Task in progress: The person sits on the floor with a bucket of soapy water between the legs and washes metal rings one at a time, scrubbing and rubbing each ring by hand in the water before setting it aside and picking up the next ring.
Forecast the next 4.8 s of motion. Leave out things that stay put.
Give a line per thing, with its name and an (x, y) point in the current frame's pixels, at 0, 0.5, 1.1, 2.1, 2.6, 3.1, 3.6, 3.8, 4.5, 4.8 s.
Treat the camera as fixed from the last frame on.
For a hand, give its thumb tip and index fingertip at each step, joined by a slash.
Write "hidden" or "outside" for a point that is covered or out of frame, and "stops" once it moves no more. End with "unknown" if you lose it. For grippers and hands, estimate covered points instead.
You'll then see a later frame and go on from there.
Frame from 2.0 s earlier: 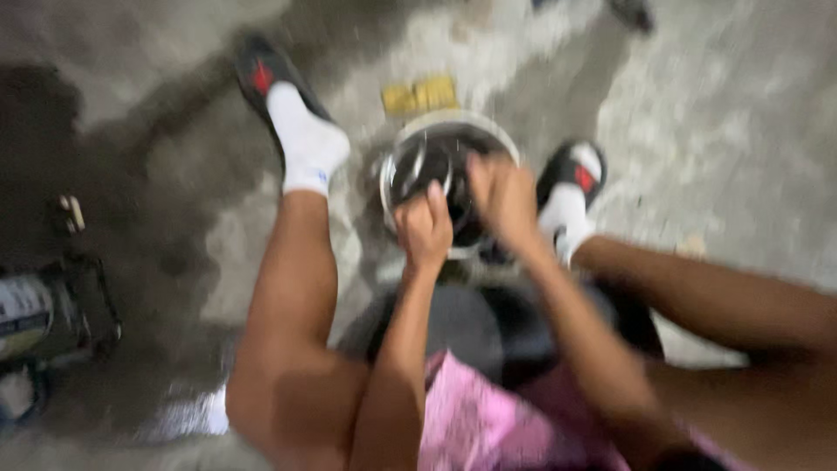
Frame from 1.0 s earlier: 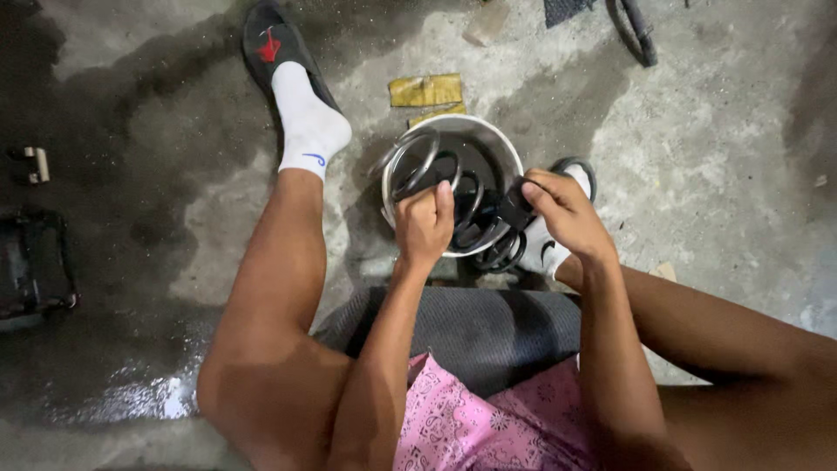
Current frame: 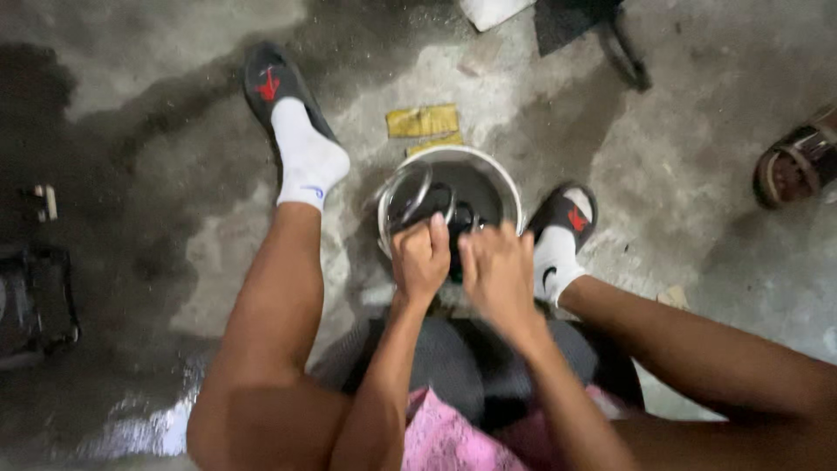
dark piece of sandpaper: hidden hidden hidden (505, 217) (501, 222) (489, 228) (484, 231) (484, 224) hidden hidden
left hand: (438, 220)/(438, 237) (438, 212)/(438, 234) (446, 216)/(443, 229) (456, 230)/(454, 246) (443, 229)/(442, 246) (446, 230)/(445, 247) (448, 229)/(450, 241) (449, 229)/(450, 242) (450, 227)/(453, 238) (444, 225)/(441, 241)
right hand: (467, 243)/(469, 241) (469, 255)/(480, 262) (482, 214)/(455, 205) (488, 237)/(480, 226) (483, 252)/(473, 238) (488, 258)/(470, 246) (481, 262)/(455, 247) (486, 248)/(458, 238) (488, 202)/(490, 203) (489, 211)/(478, 204)

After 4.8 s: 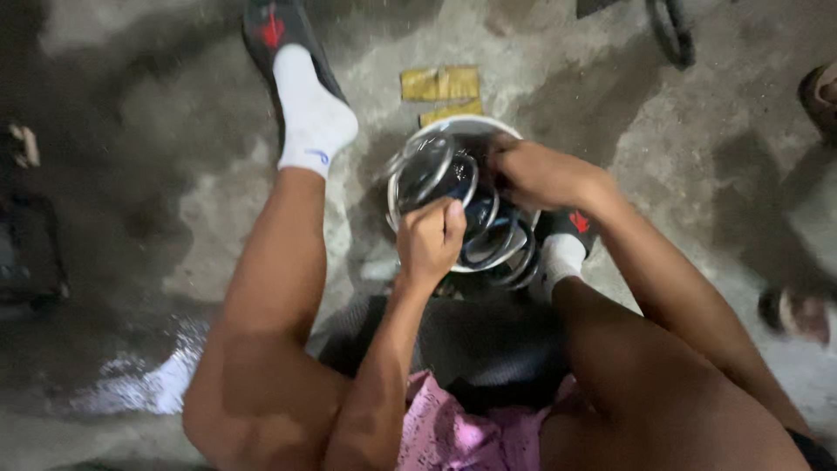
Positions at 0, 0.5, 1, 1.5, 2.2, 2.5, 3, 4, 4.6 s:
metal coil spring: (468, 207) (454, 214) (446, 227) (457, 222) (451, 226) (449, 223) (452, 225) (446, 225) (446, 230)
dark piece of sandpaper: hidden hidden (496, 202) (503, 201) (491, 225) (501, 216) (501, 209) (483, 228) (509, 198)
left hand: (458, 203)/(453, 219) (426, 202)/(419, 223) (429, 219)/(425, 237) (455, 222)/(446, 242) (447, 221)/(438, 243) (442, 219)/(433, 241) (443, 218)/(435, 240) (431, 220)/(430, 239) (420, 224)/(421, 246)
right hand: (506, 190)/(494, 181) (507, 180)/(510, 167) (478, 224)/(489, 201) (493, 222)/(485, 203) (486, 247)/(479, 225) (481, 249)/(467, 231) (492, 228)/(470, 218) (480, 252)/(460, 229) (486, 236)/(466, 216)

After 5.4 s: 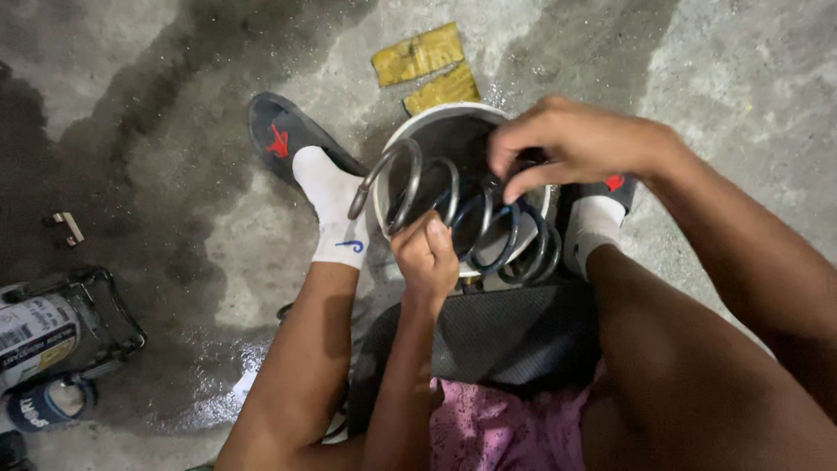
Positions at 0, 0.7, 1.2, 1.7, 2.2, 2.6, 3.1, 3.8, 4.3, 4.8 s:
dark piece of sandpaper: (526, 162) (496, 222) (494, 199) (506, 190) (524, 139) (510, 162) (498, 199) (514, 192) (503, 205) (474, 235)
right hand: (507, 210)/(495, 186) (490, 232)/(477, 219) (485, 228)/(471, 209) (493, 232)/(485, 206) (499, 188)/(504, 171) (488, 209)/(496, 188) (493, 228)/(504, 204) (497, 232)/(513, 203) (495, 237)/(517, 205) (489, 255)/(508, 209)

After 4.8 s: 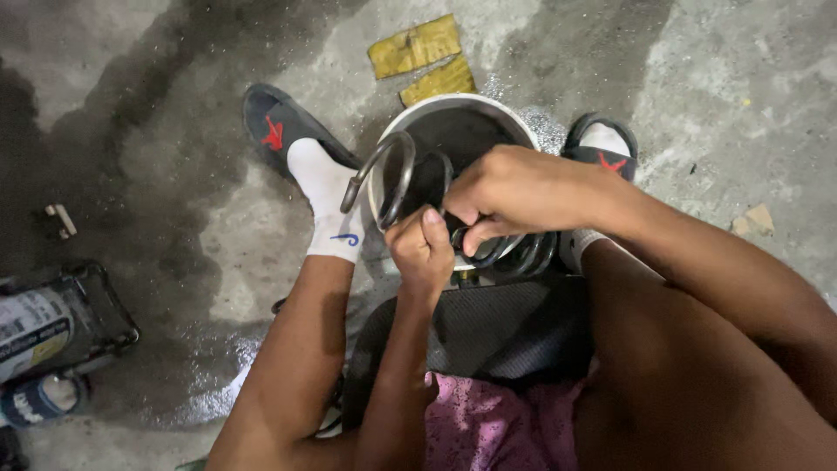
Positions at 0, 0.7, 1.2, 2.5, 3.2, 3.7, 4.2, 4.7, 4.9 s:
dark piece of sandpaper: (468, 229) (473, 188) (476, 162) (508, 172) (494, 181) (494, 184) (507, 199) (493, 185) (489, 215)
left hand: (432, 208)/(433, 233) (427, 207)/(445, 218) (426, 221)/(433, 225) (455, 209)/(450, 221) (450, 210)/(450, 227) (455, 213)/(458, 221) (452, 210)/(450, 228) (452, 209)/(453, 215) (453, 203)/(451, 218)
right hand: (484, 249)/(502, 203) (505, 200)/(523, 173) (493, 166)/(467, 149) (500, 163)/(490, 153) (513, 245)/(473, 189) (525, 190)/(480, 173) (554, 208)/(495, 189) (547, 191)/(478, 186) (557, 216)/(470, 200)

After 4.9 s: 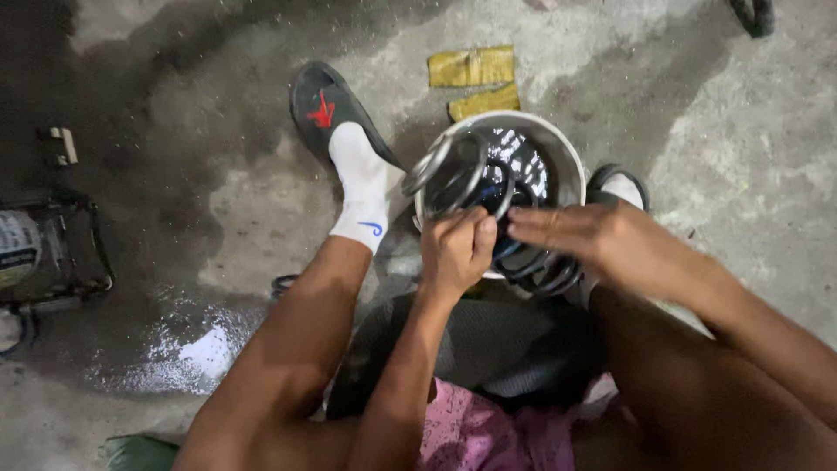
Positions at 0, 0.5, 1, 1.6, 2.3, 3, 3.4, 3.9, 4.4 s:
dark piece of sandpaper: (523, 233) (541, 203) (558, 175) (544, 169) (530, 163) (535, 249) (531, 213) (550, 173) (536, 192)
left hand: (491, 215)/(481, 230) (494, 217)/(487, 228) (494, 220)/(488, 229) (492, 221)/(482, 232) (476, 222)/(480, 227) (492, 230)/(493, 240) (481, 233)/(480, 237) (470, 227)/(467, 241) (474, 216)/(471, 227)
right hand: (584, 247)/(512, 215) (583, 236)/(517, 219) (618, 198)/(555, 176) (576, 237)/(523, 220) (541, 198)/(555, 192) (583, 257)/(530, 240) (562, 250)/(518, 227) (598, 199)/(566, 169) (539, 205)/(528, 185)

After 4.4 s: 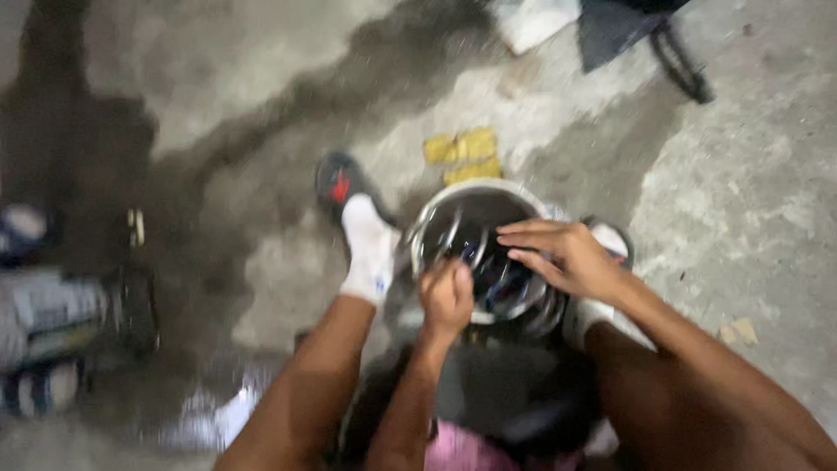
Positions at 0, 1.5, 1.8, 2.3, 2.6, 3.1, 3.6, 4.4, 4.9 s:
metal coil spring: (484, 268) (490, 267) (475, 289) (480, 248) (466, 240) (478, 236) (479, 240) (467, 253) (465, 258)
dark piece of sandpaper: (515, 246) hidden hidden hidden hidden hidden hidden (489, 234) (529, 234)
left hand: (465, 270)/(465, 281) (497, 283)/(492, 279) (466, 310)/(467, 314) (492, 253)/(488, 256) (482, 245)/(483, 244) (496, 239)/(491, 244) (498, 247)/(495, 255) (472, 259)/(474, 272) (463, 269)/(465, 282)
right hand: (520, 257)/(508, 241) (498, 233)/(473, 224) (472, 251)/(458, 247) (539, 260)/(497, 237) (545, 254)/(500, 229) (557, 246)/(511, 216) (543, 259)/(488, 230) (539, 247)/(482, 229) (574, 252)/(522, 229)

